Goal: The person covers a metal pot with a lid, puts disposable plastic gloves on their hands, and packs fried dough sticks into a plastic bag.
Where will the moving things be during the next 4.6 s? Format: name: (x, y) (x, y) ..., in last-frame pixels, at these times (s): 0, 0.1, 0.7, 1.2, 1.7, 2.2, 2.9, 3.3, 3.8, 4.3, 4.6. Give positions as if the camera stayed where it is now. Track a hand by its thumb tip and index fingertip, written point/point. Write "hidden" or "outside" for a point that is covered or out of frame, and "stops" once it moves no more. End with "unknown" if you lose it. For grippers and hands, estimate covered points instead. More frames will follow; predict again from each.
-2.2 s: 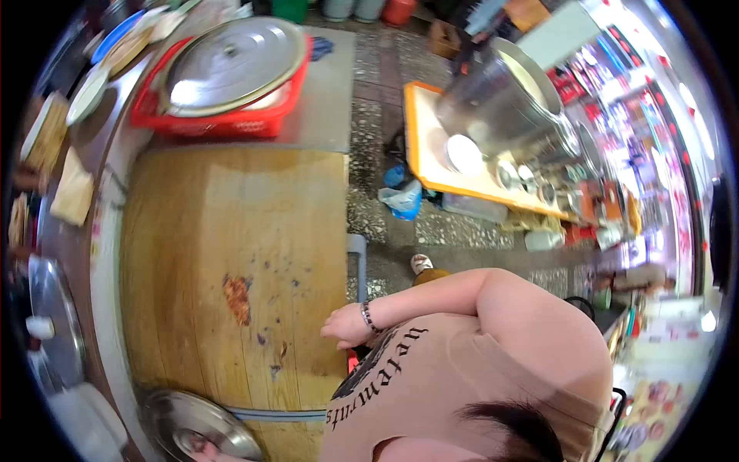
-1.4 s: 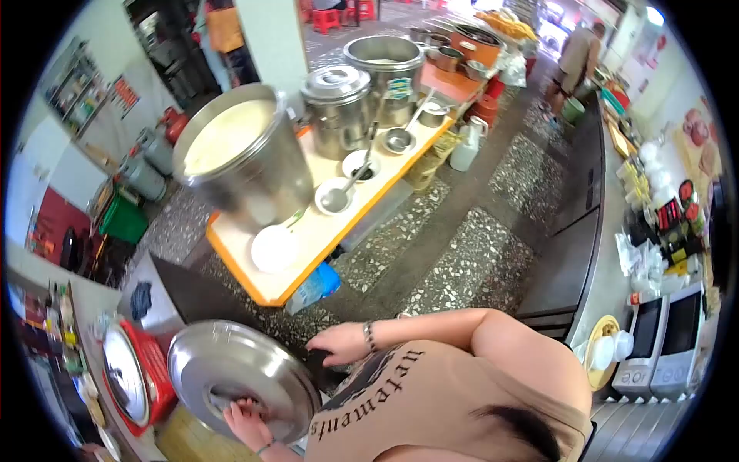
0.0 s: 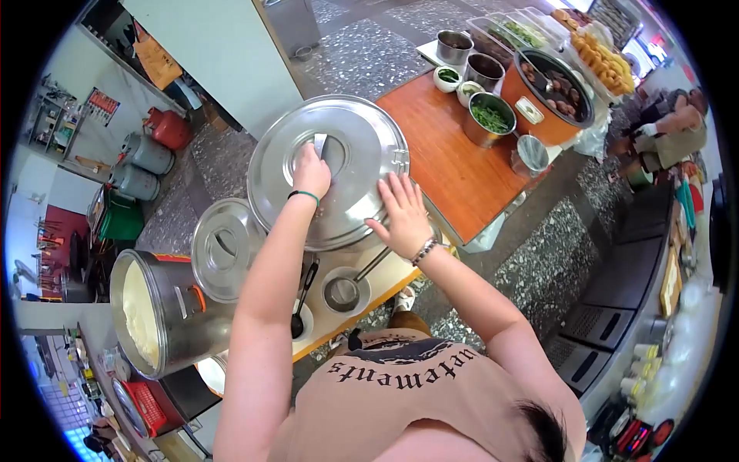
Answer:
large round steel pot lid: (328, 171) (330, 160) (343, 171) hidden hidden hidden hidden hidden hidden hidden (332, 171)
small clear plastic bag: hidden hidden hidden hidden hidden (573, 442) (602, 449) (604, 431) (604, 423) (592, 412) (602, 408)
clear plastic bag: hidden hidden hidden (572, 447) (572, 447) (572, 447) (600, 451) outside (597, 455) (575, 444) (575, 441)
left hand: (320, 163)/(313, 151) (321, 152)/(315, 137) (315, 145)/(309, 132) (511, 254)/(522, 238) (559, 389)/(569, 383) (606, 390)/(607, 389) (608, 446)/(614, 445) (612, 435)/(611, 433) (607, 428)/(616, 419) (588, 407)/(597, 397) (594, 406)/(599, 399)
right hand: (374, 217)/(392, 178) (366, 209)/(380, 169) (401, 291)/(415, 258) (494, 421)/(501, 414) (560, 445)/(562, 448) (563, 454)/(561, 455) (602, 456)/(601, 456) outside outside (578, 450)/(581, 452) (590, 414)/(587, 420)

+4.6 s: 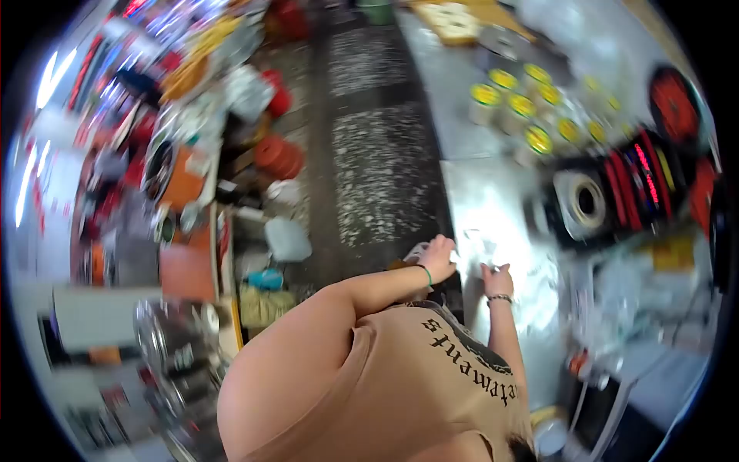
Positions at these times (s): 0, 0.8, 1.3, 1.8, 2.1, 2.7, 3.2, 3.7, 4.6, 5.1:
small clear plastic bag: (473, 251) (337, 216) (339, 200) (327, 201) (332, 199) (319, 216) (315, 194) (376, 165) (517, 183) (517, 183)
left hand: (452, 264)/(450, 249) (318, 196)/(346, 201) (322, 211)/(334, 195) (275, 154)/(301, 181) (297, 181)/(306, 189) (299, 222)/(304, 216) (282, 175)/(280, 164) (358, 151)/(361, 151) (479, 138)/(498, 130) (492, 189)/(500, 186)
right hand: (482, 267)/(503, 268) (346, 213)/(335, 213) (359, 203)/(339, 199) (360, 209)/(349, 197) (344, 208)/(336, 193) (312, 204)/(312, 212) (307, 194)/(312, 191) (388, 143)/(394, 143) (524, 217)/(527, 231) (601, 341)/(611, 345)

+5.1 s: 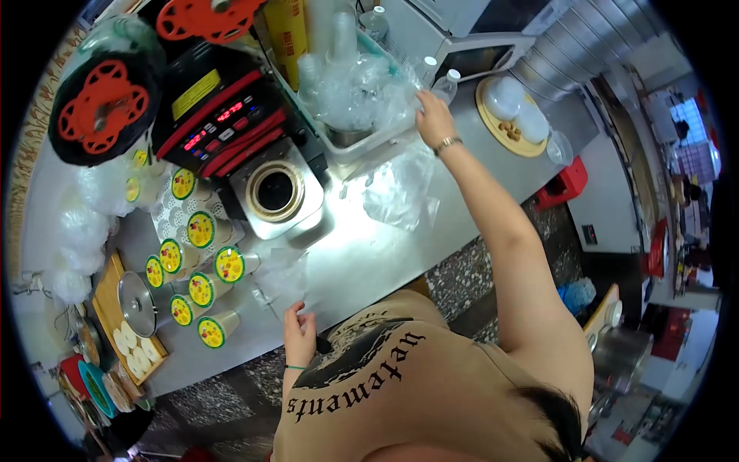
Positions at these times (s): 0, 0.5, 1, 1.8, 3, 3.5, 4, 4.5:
clear disposable plastic glove: hidden (413, 65) (426, 93) (357, 354) outside outside outside outside
left hand: (311, 318)/(302, 306) (392, 274)/(379, 265) (401, 202)/(397, 194) (347, 410)/(344, 397) outside/(428, 455) outside outside outside
right hand: (418, 111)/(418, 93) (416, 53)/(413, 52) (442, 93)/(435, 89) (337, 303)/(337, 314) outside outside outside outside

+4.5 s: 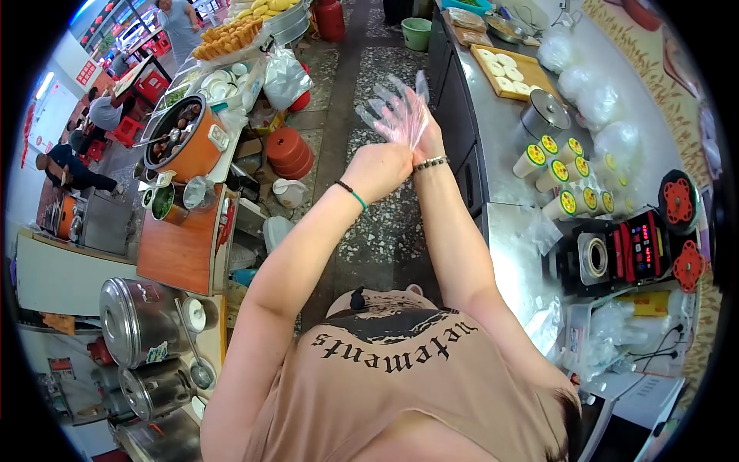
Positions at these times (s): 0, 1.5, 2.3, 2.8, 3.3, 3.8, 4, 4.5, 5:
clear disposable plastic glove: (398, 113) (454, 168) hidden hidden hidden hidden hidden hidden hidden
clear disposable plastic glove: hidden hidden (598, 372) (629, 259) (408, 62) (373, 6) outside outside outside
left hand: (409, 160)/(399, 165) (425, 177)/(427, 175) (520, 300)/(520, 298) (594, 259)/(611, 218) (397, 55)/(396, 61) outside outside outside outside
right hand: (429, 96)/(402, 89) (433, 174)/(449, 149) (610, 375)/(609, 377) (619, 265)/(615, 266) (422, 40)/(421, 44) (363, 14)/(358, 5) (356, 1)/outside outside outside/(325, 2)

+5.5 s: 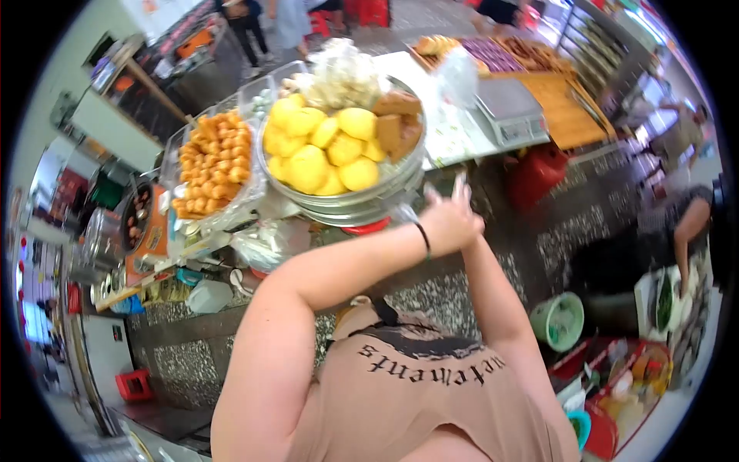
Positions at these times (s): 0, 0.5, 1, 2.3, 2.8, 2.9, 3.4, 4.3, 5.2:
clear disposable plastic glove: (406, 215) (510, 268) (495, 174) (488, 113) (475, 67) (470, 78) (398, 119) (288, 142) (190, 196)
left hand: (464, 222)/(469, 209) (536, 239)/(531, 220) (525, 150)/(520, 145) (481, 88)/(478, 94) (462, 58)/(454, 58) (473, 76)/(468, 79) (396, 135)/(390, 136) (296, 156)/(302, 160) (177, 203)/(188, 201)
right hand: (429, 205)/(439, 179) (547, 182)/(515, 176) (526, 132)/(527, 133) (474, 43)/(461, 45) (470, 70)/(466, 77) (477, 76)/(475, 81) (399, 99)/(399, 97) (293, 127)/(296, 135) (189, 135)/(207, 108)

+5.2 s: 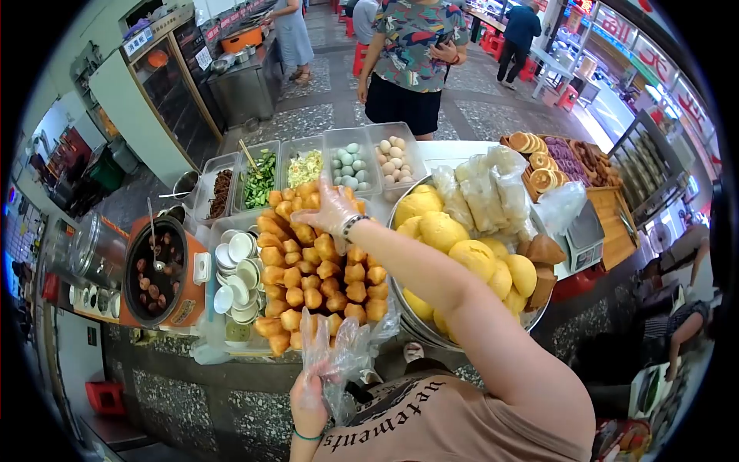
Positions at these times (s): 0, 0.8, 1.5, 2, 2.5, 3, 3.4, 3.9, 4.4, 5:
clear disposable plastic glove: (335, 360) (306, 375) (302, 372) (308, 376) (322, 376) (310, 384) (307, 370) (303, 351) (418, 323) (460, 353)
fried dough stick: hidden (331, 176) (429, 211) (340, 238) stops
fried dough stick: hidden hidden hidden hidden (320, 247) (324, 238) (326, 245) (331, 256) (338, 257) (338, 257)
left hand: (316, 373)/(325, 362) (291, 389)/(298, 370) (315, 396)/(271, 363) (311, 397)/(278, 363) (315, 393)/(296, 362) (300, 401)/(284, 375) unknown
right hand: (295, 218)/(322, 175) (307, 173)/(296, 135) (342, 259)/(317, 236) (325, 279)/(314, 237) (327, 264)/(321, 247) (331, 252)/(320, 241) unknown

